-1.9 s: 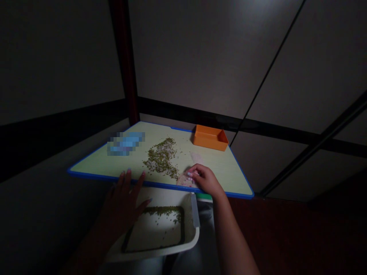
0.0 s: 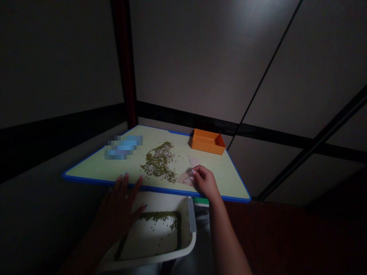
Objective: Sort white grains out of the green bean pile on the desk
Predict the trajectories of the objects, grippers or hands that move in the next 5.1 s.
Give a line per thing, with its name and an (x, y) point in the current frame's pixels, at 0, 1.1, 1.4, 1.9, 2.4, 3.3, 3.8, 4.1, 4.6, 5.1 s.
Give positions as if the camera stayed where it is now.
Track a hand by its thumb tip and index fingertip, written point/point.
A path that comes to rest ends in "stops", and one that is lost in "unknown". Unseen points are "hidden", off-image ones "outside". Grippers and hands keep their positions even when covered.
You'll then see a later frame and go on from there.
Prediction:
clear pink triangle ruler: (188, 176) (188, 175) (188, 174) (186, 177) (186, 175) (189, 173) (188, 172) (187, 167) (184, 172) (189, 174)
right hand: (193, 172)/(191, 175) (192, 173)/(191, 175) (193, 172)/(191, 174) (189, 174)/(187, 175) (190, 173)/(190, 175) (194, 171)/(194, 174) (192, 170)/(191, 173) (191, 165)/(190, 166) (188, 168)/(186, 170) (191, 172)/(191, 173)

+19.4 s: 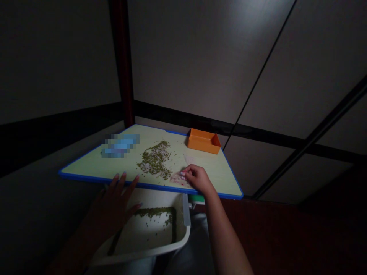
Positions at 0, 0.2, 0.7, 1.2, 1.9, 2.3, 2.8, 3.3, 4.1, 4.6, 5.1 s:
clear pink triangle ruler: (181, 175) (182, 174) (189, 170) (194, 167) (193, 168) (193, 169) (194, 169) (192, 171) (190, 172) stops
right hand: (183, 174)/(183, 175) (185, 172)/(187, 175) (193, 170)/(195, 172) (201, 166)/(201, 170) (200, 167)/(200, 170) (199, 168)/(200, 171) (199, 168)/(200, 171) (197, 169)/(199, 174) (195, 170)/(197, 174) stops

